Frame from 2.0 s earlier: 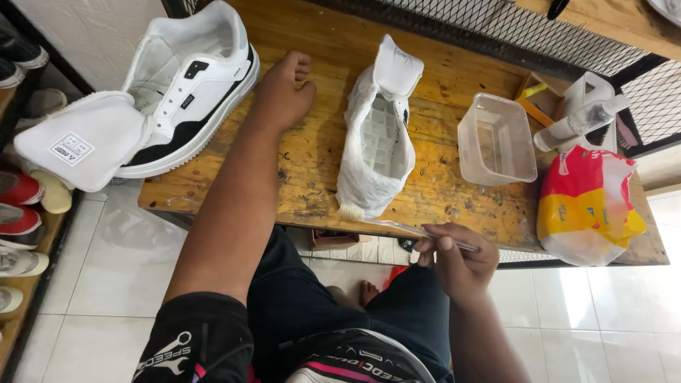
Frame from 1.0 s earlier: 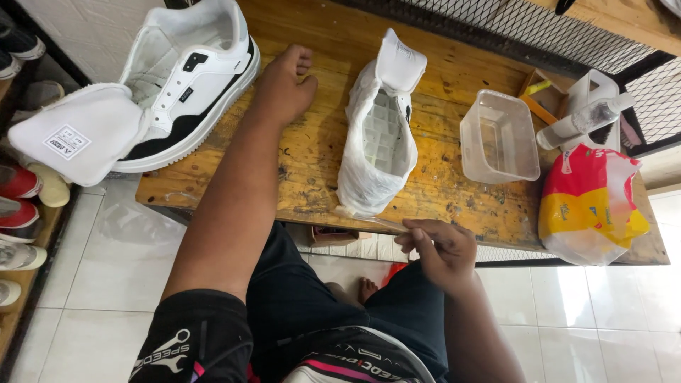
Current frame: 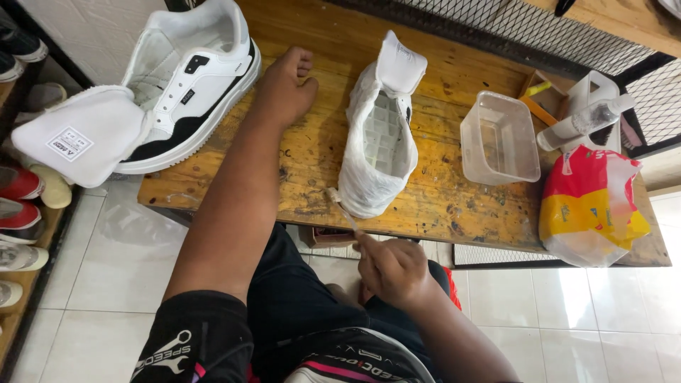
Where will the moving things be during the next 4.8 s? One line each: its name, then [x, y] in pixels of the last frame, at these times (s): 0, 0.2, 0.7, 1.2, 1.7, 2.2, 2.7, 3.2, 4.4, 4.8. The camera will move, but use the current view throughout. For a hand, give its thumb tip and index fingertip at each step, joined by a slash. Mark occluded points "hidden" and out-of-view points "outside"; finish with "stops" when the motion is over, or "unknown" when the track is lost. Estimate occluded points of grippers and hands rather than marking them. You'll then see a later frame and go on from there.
clear plastic toothbrush: [352, 223] [352, 221] [356, 221] [378, 249] [382, 237] [379, 232] [370, 222] [362, 215] [358, 206] [351, 196]
right hand: [365, 247]/[360, 233] [366, 236]/[361, 227] [372, 241]/[366, 230] [408, 278]/[399, 277] [413, 269]/[402, 255] [412, 263]/[401, 250] [392, 254]/[385, 243] [383, 244]/[376, 237] [374, 241]/[370, 229] [365, 231]/[363, 226]

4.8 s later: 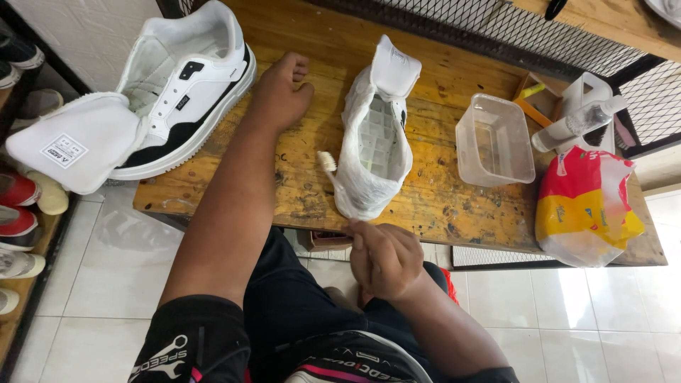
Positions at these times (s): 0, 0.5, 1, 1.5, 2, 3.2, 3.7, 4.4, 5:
clear plastic toothbrush: [346, 200] [350, 199] [411, 239] [420, 214] [430, 208] [430, 186] [412, 189] [539, 181] [512, 180]
right hand: [360, 235]/[358, 231] [362, 223]/[360, 220] [444, 246]/[433, 237] [457, 217]/[441, 214] [471, 211]/[454, 207] [465, 191]/[454, 188] [447, 192]/[438, 193] [578, 193]/[555, 191] [548, 203]/[525, 189]

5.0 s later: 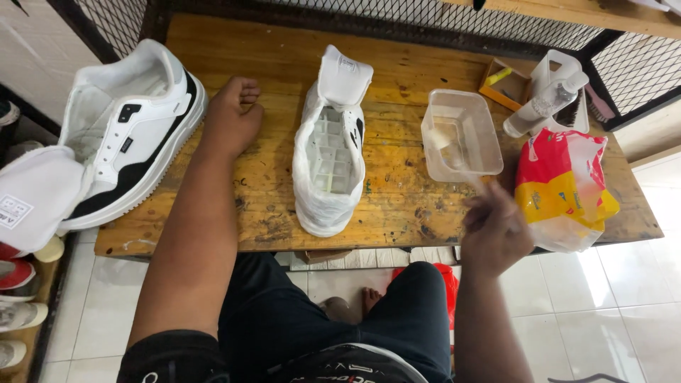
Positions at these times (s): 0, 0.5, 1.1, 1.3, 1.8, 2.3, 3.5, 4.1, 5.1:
clear plastic toothbrush: [471, 177] [370, 224] [368, 224] [363, 222] [358, 232] [380, 243] [393, 231] [407, 215] [400, 210]
right hand: [508, 197]/[487, 185] [381, 276]/[389, 240] [369, 275]/[378, 245] [365, 269]/[374, 241] [361, 266]/[348, 260] [374, 269]/[358, 262] [408, 257]/[403, 233] [425, 244]/[430, 223] [427, 232]/[422, 217]

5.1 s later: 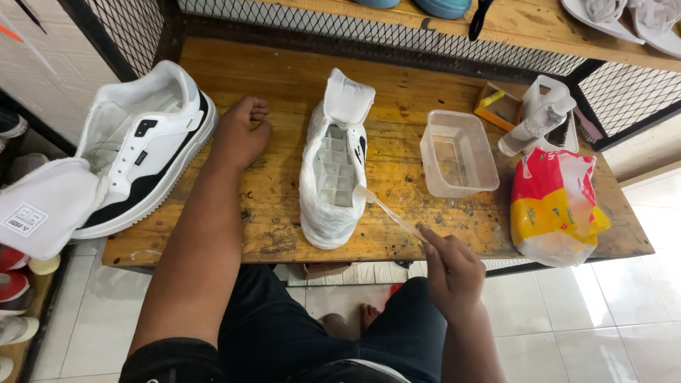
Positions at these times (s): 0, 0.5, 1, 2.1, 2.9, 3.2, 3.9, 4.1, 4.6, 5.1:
clear plastic toothbrush: [403, 223] [405, 226] [434, 212] [414, 202] [417, 186] [412, 189] [507, 168] [500, 175] [411, 207] [401, 190]
right hand: [429, 245]/[425, 230] [430, 247]/[429, 235] [486, 237]/[477, 237] [458, 206]/[443, 210] [472, 184]/[455, 190] [466, 191]/[447, 193] [538, 165]/[531, 174] [530, 171]/[518, 182] [444, 218]/[438, 219] [417, 186]/[417, 192]

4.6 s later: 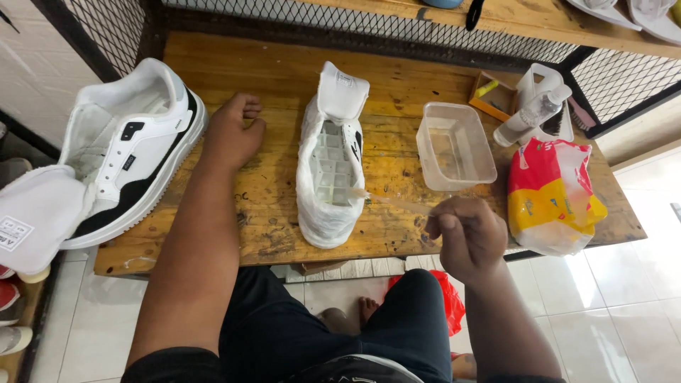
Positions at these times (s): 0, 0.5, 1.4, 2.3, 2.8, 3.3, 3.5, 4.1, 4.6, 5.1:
clear plastic toothbrush: [410, 204] [399, 188] [388, 184] [390, 186] [392, 179] [405, 191] [409, 200] [413, 196] [405, 198] [403, 190]
right hand: [443, 215]/[437, 215] [416, 183]/[415, 189] [397, 171]/[399, 177] [400, 177]/[400, 186] [405, 182]/[404, 187] [454, 204]/[439, 199] [455, 223]/[440, 211] [471, 213]/[453, 207] [425, 197]/[422, 204] [451, 186]/[434, 194]

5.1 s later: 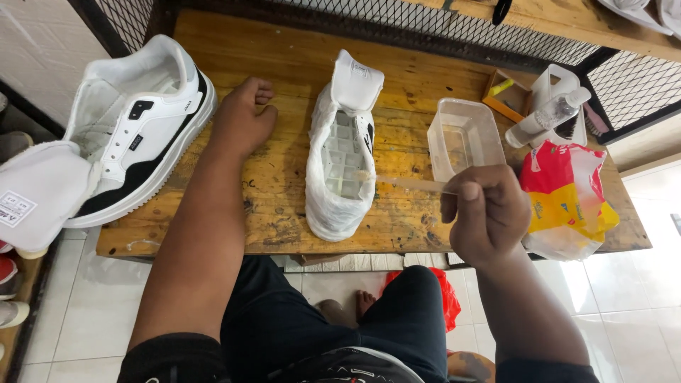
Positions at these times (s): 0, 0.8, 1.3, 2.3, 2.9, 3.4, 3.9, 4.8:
clear plastic toothbrush: [419, 185] [427, 189] [458, 193] [435, 187] stops
white tissue sheet: hidden hidden hidden hidden [592, 182] [666, 176] [611, 287] [396, 316]
left hand: [270, 107]/[271, 87] [270, 108]/[270, 89] [270, 108]/[269, 88] [264, 105]/[268, 88] [258, 103]/[263, 88] [259, 99]/[265, 84] [253, 98]/[265, 69] [361, 315]/[364, 319]
right hand: [471, 184]/[450, 191] [476, 180]/[450, 196] [544, 211]/[516, 211] [429, 223]/[432, 207] [581, 184]/[585, 182] outside outside/[678, 294] [433, 281]/[422, 286]

